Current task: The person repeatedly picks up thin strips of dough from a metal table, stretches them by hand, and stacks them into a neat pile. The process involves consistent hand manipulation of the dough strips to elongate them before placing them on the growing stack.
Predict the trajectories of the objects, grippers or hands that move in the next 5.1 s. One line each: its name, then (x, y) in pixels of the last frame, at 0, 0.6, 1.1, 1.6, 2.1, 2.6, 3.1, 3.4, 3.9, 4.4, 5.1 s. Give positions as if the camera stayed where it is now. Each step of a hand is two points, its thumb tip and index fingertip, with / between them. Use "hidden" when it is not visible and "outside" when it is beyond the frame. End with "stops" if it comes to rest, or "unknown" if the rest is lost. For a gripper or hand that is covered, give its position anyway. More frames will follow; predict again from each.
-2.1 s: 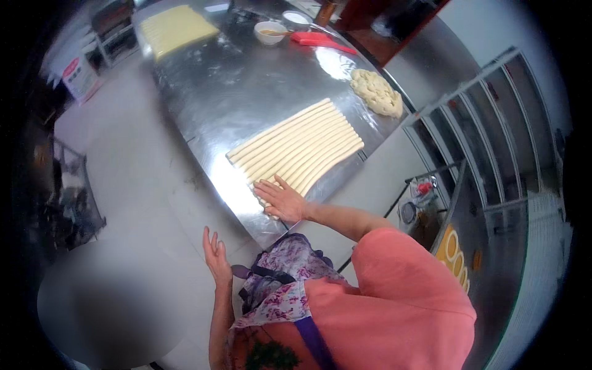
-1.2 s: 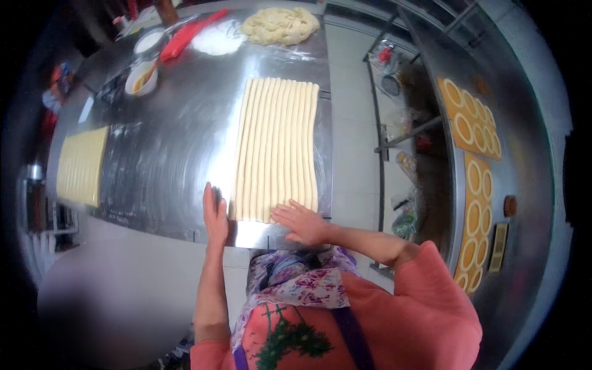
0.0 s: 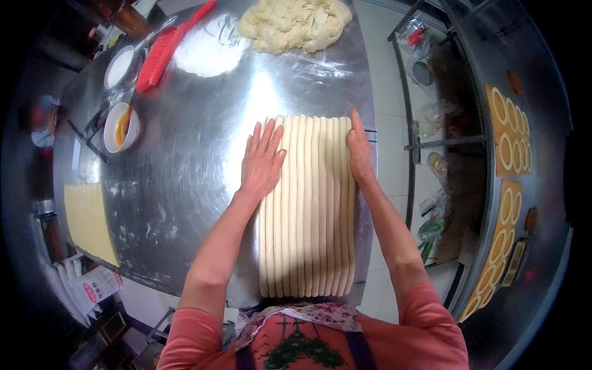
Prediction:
left hand: (281, 152)/(278, 128) (272, 149)/(263, 125) (272, 210)/(259, 182) (272, 262)/(263, 237) (277, 262)/(279, 245) (289, 287)/(296, 267) (300, 289)/(309, 269) (298, 289)/(302, 268) (281, 294)/(280, 271) (283, 269)/(275, 245) (280, 156)/(268, 133)
right hand: (351, 132)/(353, 110) (361, 128)/(356, 116) (360, 181)/(352, 161) (357, 239)/(352, 220) (353, 253)/(355, 229) (334, 281)/(337, 261) (330, 281)/(333, 261) (325, 285)/(328, 262) (291, 296)/(286, 272) (335, 264)/(351, 243) (328, 144)/(345, 119)

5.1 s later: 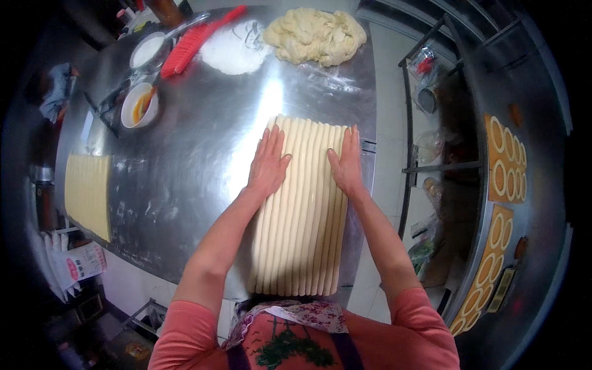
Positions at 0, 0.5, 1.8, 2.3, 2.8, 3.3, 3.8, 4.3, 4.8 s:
long dough strip: hidden hidden (113, 193) (113, 193) (115, 193) (113, 221) (161, 241) (160, 241) (156, 244)
left hand: (287, 155)/(280, 132) (287, 141)/(280, 119) (125, 245)/(126, 238) (117, 227)/(118, 232) (118, 223)/(125, 227) (133, 232)/(135, 229) (128, 232)/(130, 226) (189, 258)/(191, 241) (184, 257)/(185, 253)
right hand: (332, 150)/(350, 130) (329, 150)/(346, 128) (167, 197)/(166, 180) (118, 166)/(124, 149) (119, 160)/(120, 153) (96, 232)/(94, 225) (206, 252)/(212, 239) (201, 253)/(201, 245) (199, 275)/(193, 263)

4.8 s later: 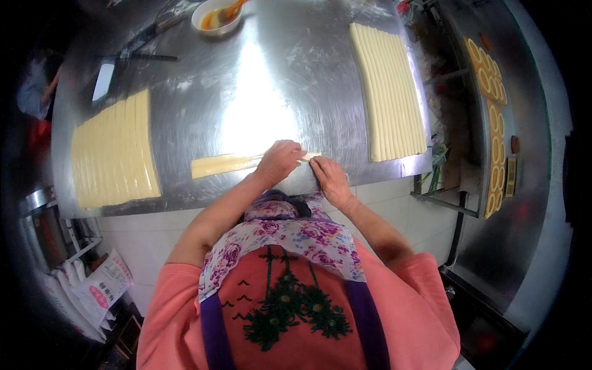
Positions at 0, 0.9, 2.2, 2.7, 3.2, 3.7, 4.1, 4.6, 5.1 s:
left hand: (297, 162)/(300, 154) (274, 164)/(274, 154) (233, 170)/(232, 163) (224, 173)/(219, 168) (204, 176)/(205, 171) (201, 171)/(196, 167) (204, 186)/(201, 183) (195, 187)/(192, 182) (193, 188)/(190, 180)
right hand: (318, 175)/(313, 161) (288, 176)/(285, 152) (254, 181)/(247, 156) (236, 183)/(230, 160) (228, 187)/(220, 163) (201, 173)/(207, 167) (216, 186)/(216, 178) (302, 167)/(300, 160) (330, 163)/(324, 154)

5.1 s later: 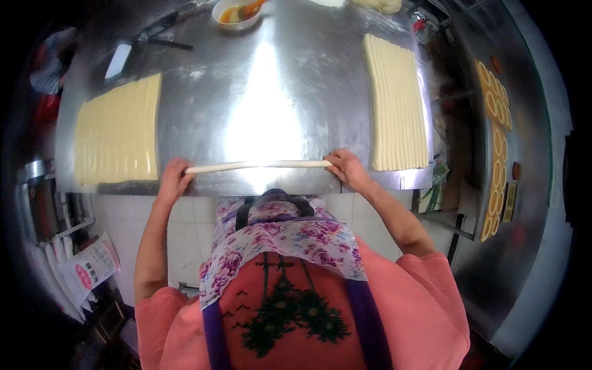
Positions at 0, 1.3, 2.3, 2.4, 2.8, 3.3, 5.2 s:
long dough strip: (153, 126) (153, 126) (167, 153) (177, 155) (254, 135) stops
left hand: (192, 176)/(190, 168) (159, 185)/(161, 186) (165, 178)/(168, 175) (155, 178)/(160, 174) (192, 136)/(189, 132) (299, 142)/(302, 129) (249, 145)/(251, 134)
right hand: (331, 169)/(326, 159) (204, 102)/(208, 93) (175, 142)/(173, 133) (211, 136)/(213, 125) (319, 133)/(323, 121) (320, 141)/(317, 133) (256, 158)/(264, 132)

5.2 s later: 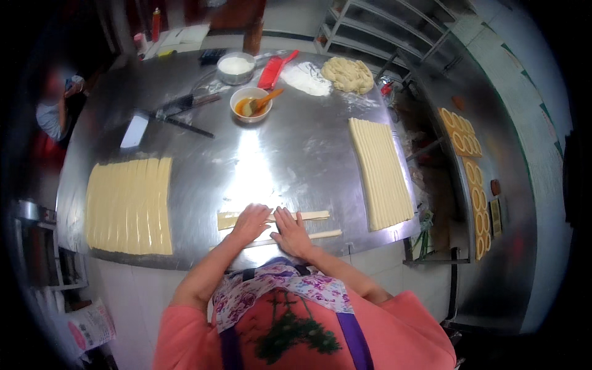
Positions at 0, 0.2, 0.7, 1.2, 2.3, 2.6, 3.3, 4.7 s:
long dough strip: (274, 217) (271, 216) (272, 218) (266, 219) (265, 226) (267, 229) (276, 229) (268, 236)
left hand: (264, 224)/(265, 214) (254, 228)/(257, 216) (242, 222)/(239, 220) (222, 228)/(223, 223) (216, 238)/(216, 234) (210, 240)/(208, 236) (316, 229)/(317, 221) (216, 253)/(212, 238)
right hand: (272, 235)/(276, 212) (262, 237)/(266, 214) (256, 239)/(258, 216) (248, 241)/(245, 219) (261, 232)/(261, 229) (310, 228)/(307, 222) (325, 226)/(321, 222) (332, 240)/(326, 226)

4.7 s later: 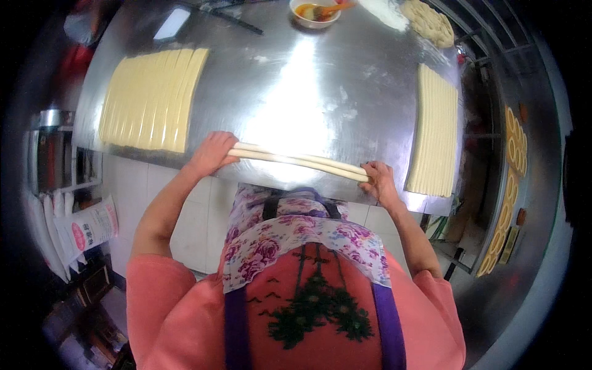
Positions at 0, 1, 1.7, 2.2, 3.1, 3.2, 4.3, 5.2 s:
long dough strip: (189, 99) (189, 99) (189, 99) (193, 97) (299, 127) (308, 134) stops
left hand: (235, 160)/(235, 143) (224, 156)/(226, 141) (180, 154)/(181, 158) (197, 142)/(201, 150) (234, 123)/(237, 119) (249, 118)/(248, 108) (328, 150)/(334, 141) (311, 140)/(311, 134)
right hand: (364, 184)/(363, 167) (349, 182)/(350, 165) (254, 86)/(258, 77) (202, 60)/(207, 54) (358, 132)/(361, 123) (358, 144)/(361, 136) (340, 160)/(350, 140) (315, 160)/(326, 136)

